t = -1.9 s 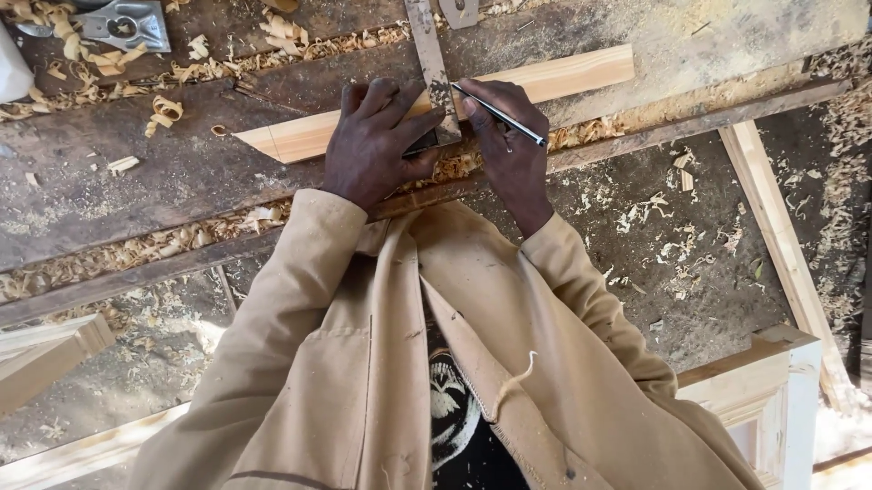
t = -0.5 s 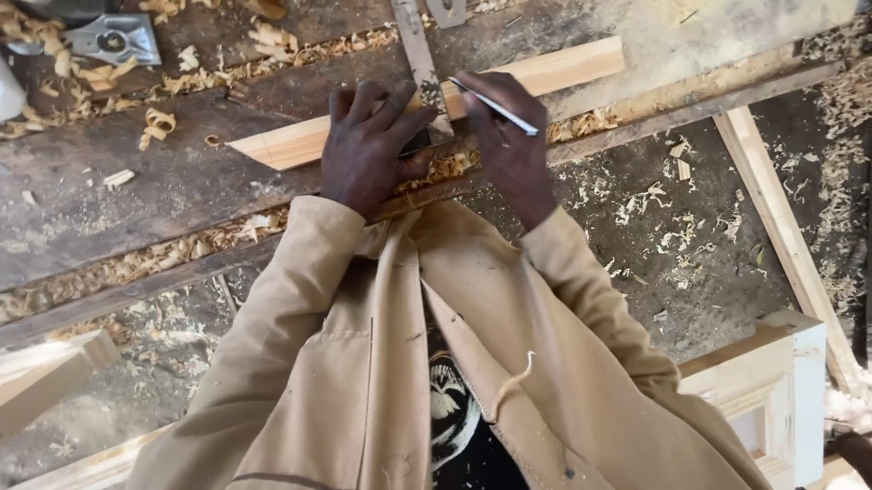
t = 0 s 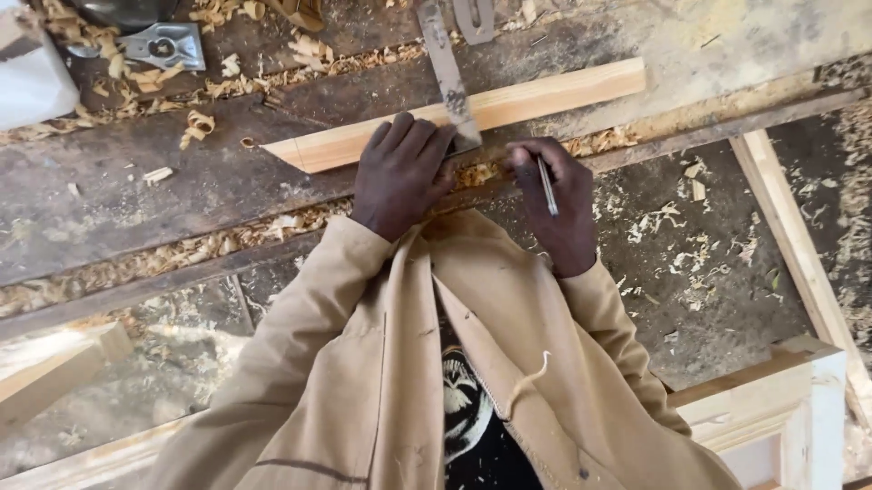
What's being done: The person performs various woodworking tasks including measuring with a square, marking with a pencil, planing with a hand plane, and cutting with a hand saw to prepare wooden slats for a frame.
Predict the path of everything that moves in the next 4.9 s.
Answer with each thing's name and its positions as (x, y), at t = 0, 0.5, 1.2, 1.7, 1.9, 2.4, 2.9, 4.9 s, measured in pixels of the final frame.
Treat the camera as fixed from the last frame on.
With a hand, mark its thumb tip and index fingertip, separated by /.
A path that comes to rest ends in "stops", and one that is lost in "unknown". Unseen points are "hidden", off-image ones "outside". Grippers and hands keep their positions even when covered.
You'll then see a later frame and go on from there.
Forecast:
metal try square with dark handle: (448, 79) (439, 105) (462, 88) (463, 91) (462, 92) (464, 89) (466, 90) hidden
black and white pen: (546, 184) (497, 191) (492, 188) (526, 124) (503, 118) (484, 140) (492, 151) hidden
pale wooden slat with mitred end: (477, 112) (471, 108) (476, 111) (471, 115) (465, 117) (465, 113) (468, 115) (755, 67)
left hand: (450, 156)/(451, 130) (444, 165)/(422, 94) (427, 156)/(433, 127) (424, 159)/(432, 128) (411, 148)/(428, 127) (401, 153)/(424, 126) (401, 151)/(424, 129) (650, 118)/(662, 79)
right hand: (518, 161)/(502, 153) (476, 186)/(471, 159) (458, 177)/(469, 151) (485, 108)/(488, 101) (463, 105)/(465, 99) (441, 137)/(438, 132) (446, 140)/(444, 133) (848, 23)/outside

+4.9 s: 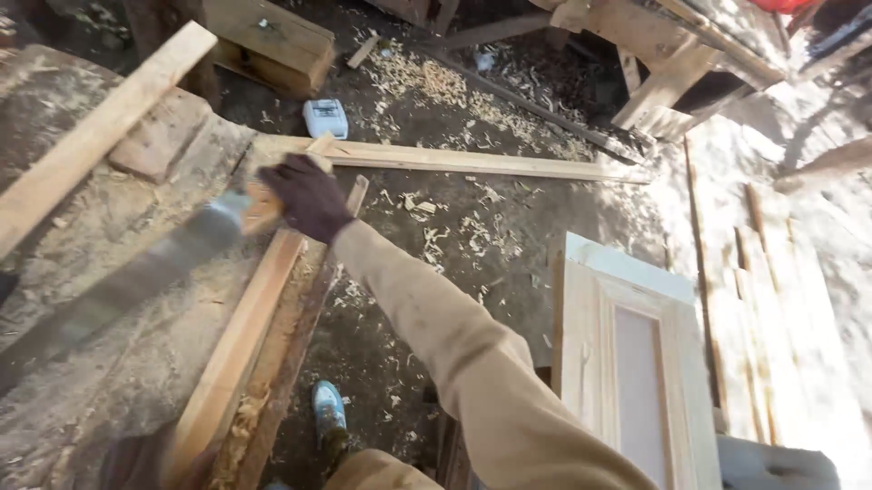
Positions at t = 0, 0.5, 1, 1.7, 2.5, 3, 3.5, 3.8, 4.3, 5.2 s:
hand saw with wooden handle: (177, 252) (346, 322) (222, 484) outside (231, 486) (203, 461) (193, 424) (184, 423) (193, 435) outside
pale wooden slat with mitred end: (245, 327) (221, 330) (220, 351) (210, 372) (217, 374) (214, 377) (215, 383) (203, 374) (212, 376) (218, 381)
left hand: (214, 452)/(187, 426) (234, 381)/(196, 361) (216, 405)/(207, 347) (228, 400)/(214, 343) (228, 394)/(220, 344) (225, 395)/(223, 349) (223, 399)/(220, 353) (227, 395)/(223, 349) stops
right hand: (283, 212)/(258, 175) (422, 372)/(428, 357) outside outside outside outside/(297, 484) (276, 480)/(268, 444) outside/(274, 462) outside/(287, 475) outside

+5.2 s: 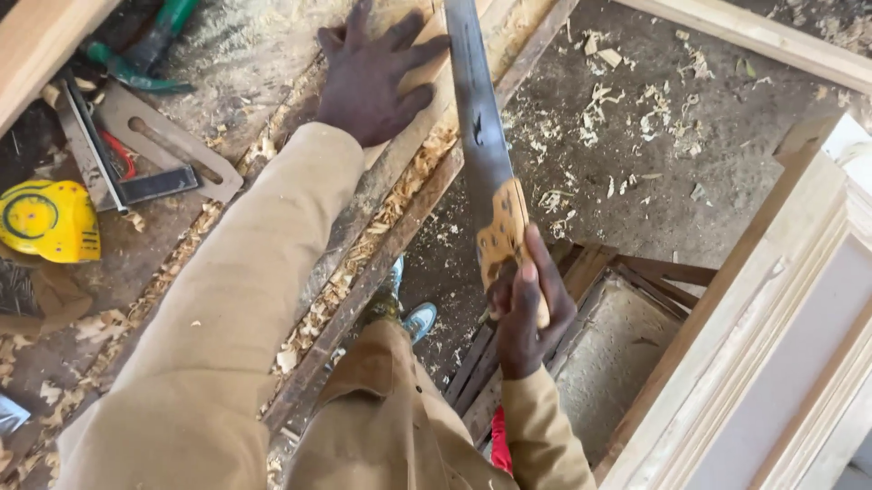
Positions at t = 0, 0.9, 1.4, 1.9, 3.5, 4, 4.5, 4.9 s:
hand saw with wooden handle: (481, 129) (478, 168) (480, 186) (449, 40) (469, 97) (537, 158) (440, 89) (437, 138)
pale wooden slat with mitred end: (431, 64) (423, 63) (418, 63) (417, 59) (414, 75) (406, 79) (397, 84) (392, 82)
left hand: (435, 84)/(447, 35) (420, 101)/(382, 47) (418, 105)/(393, 50) (412, 118)/(381, 44) (414, 126)/(403, 61) unknown
right hand: (533, 278)/(527, 243) (522, 309)/(523, 273) (530, 332)/(530, 297) (491, 188)/(493, 145) (508, 250)/(520, 216) (533, 292)/(538, 266) (471, 213)/(483, 170) (484, 264)/(492, 226)

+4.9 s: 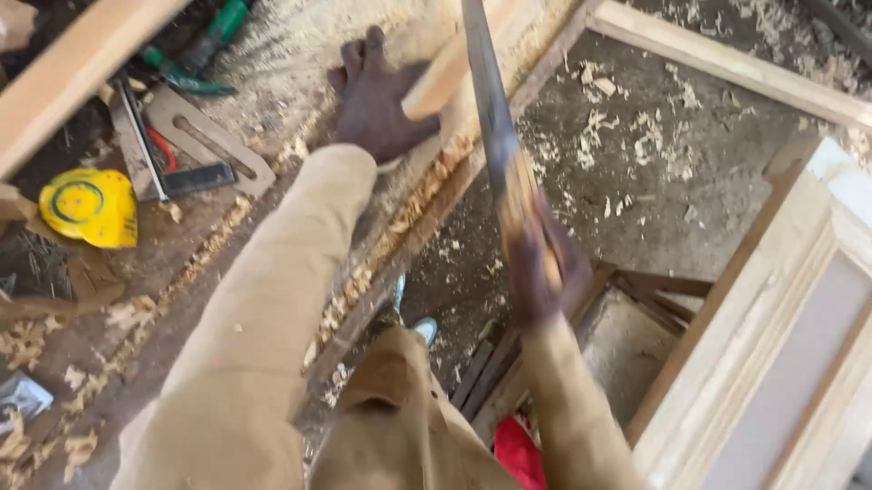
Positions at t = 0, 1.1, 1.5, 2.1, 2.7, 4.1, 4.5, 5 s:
hand saw with wooden handle: (496, 120) (509, 160) (507, 239) (509, 240) (514, 228) hidden (518, 196) (508, 176)
pale wooden slat with mitred end: (443, 76) (457, 76) (441, 62) (440, 54) (446, 69) (454, 51) (448, 65) (448, 67)
right hand: (536, 236)/(542, 202) (542, 297)/(555, 267) (534, 400)/(539, 403) (543, 395)/(554, 350) (546, 364)/(547, 334) unknown

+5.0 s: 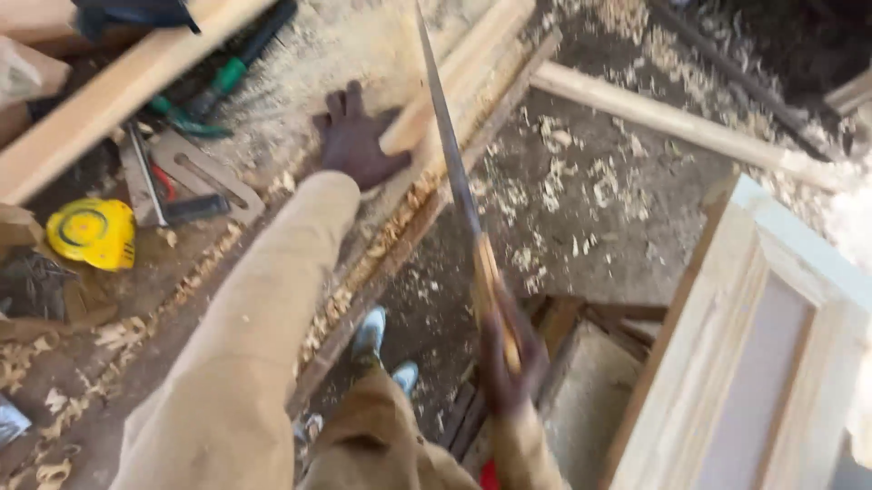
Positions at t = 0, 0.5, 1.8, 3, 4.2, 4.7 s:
hand saw with wooden handle: (463, 193) (456, 146) (465, 215) (455, 135) (452, 149) (448, 135)
pale wooden slat with mitred end: (416, 117) (415, 94) (412, 113) (416, 120) (417, 141) (417, 120)
right hand: (494, 315)/(501, 286) (488, 274)/(495, 243) (498, 334)/(507, 303) (497, 254)/(501, 233) (480, 235)/(484, 204) (469, 235)/(477, 209)

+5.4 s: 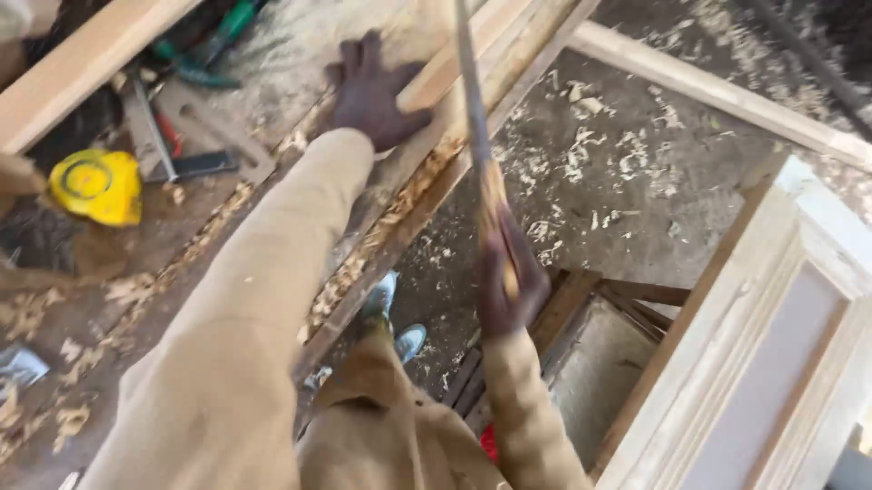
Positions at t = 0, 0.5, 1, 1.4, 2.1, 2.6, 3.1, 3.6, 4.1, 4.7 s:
hand saw with wooden handle: (477, 122) (474, 99) (486, 104) (487, 201) (475, 124) (476, 132) (460, 132) (487, 187) (494, 261) (488, 187)
pale wooden slat with mitred end: (436, 78) (433, 102) (443, 98) (438, 109) (430, 98) (428, 98) (425, 98) (442, 112) (434, 104) (439, 100)
right hand: (489, 255)/(500, 222) (487, 198)/(500, 170) (499, 214)/(503, 186) (506, 317)/(515, 298) (499, 247)/(500, 223) (490, 250)/(501, 232) (486, 239)/(492, 213) (516, 310)/(522, 291) (516, 373)/(521, 355) (513, 315)/(515, 292)

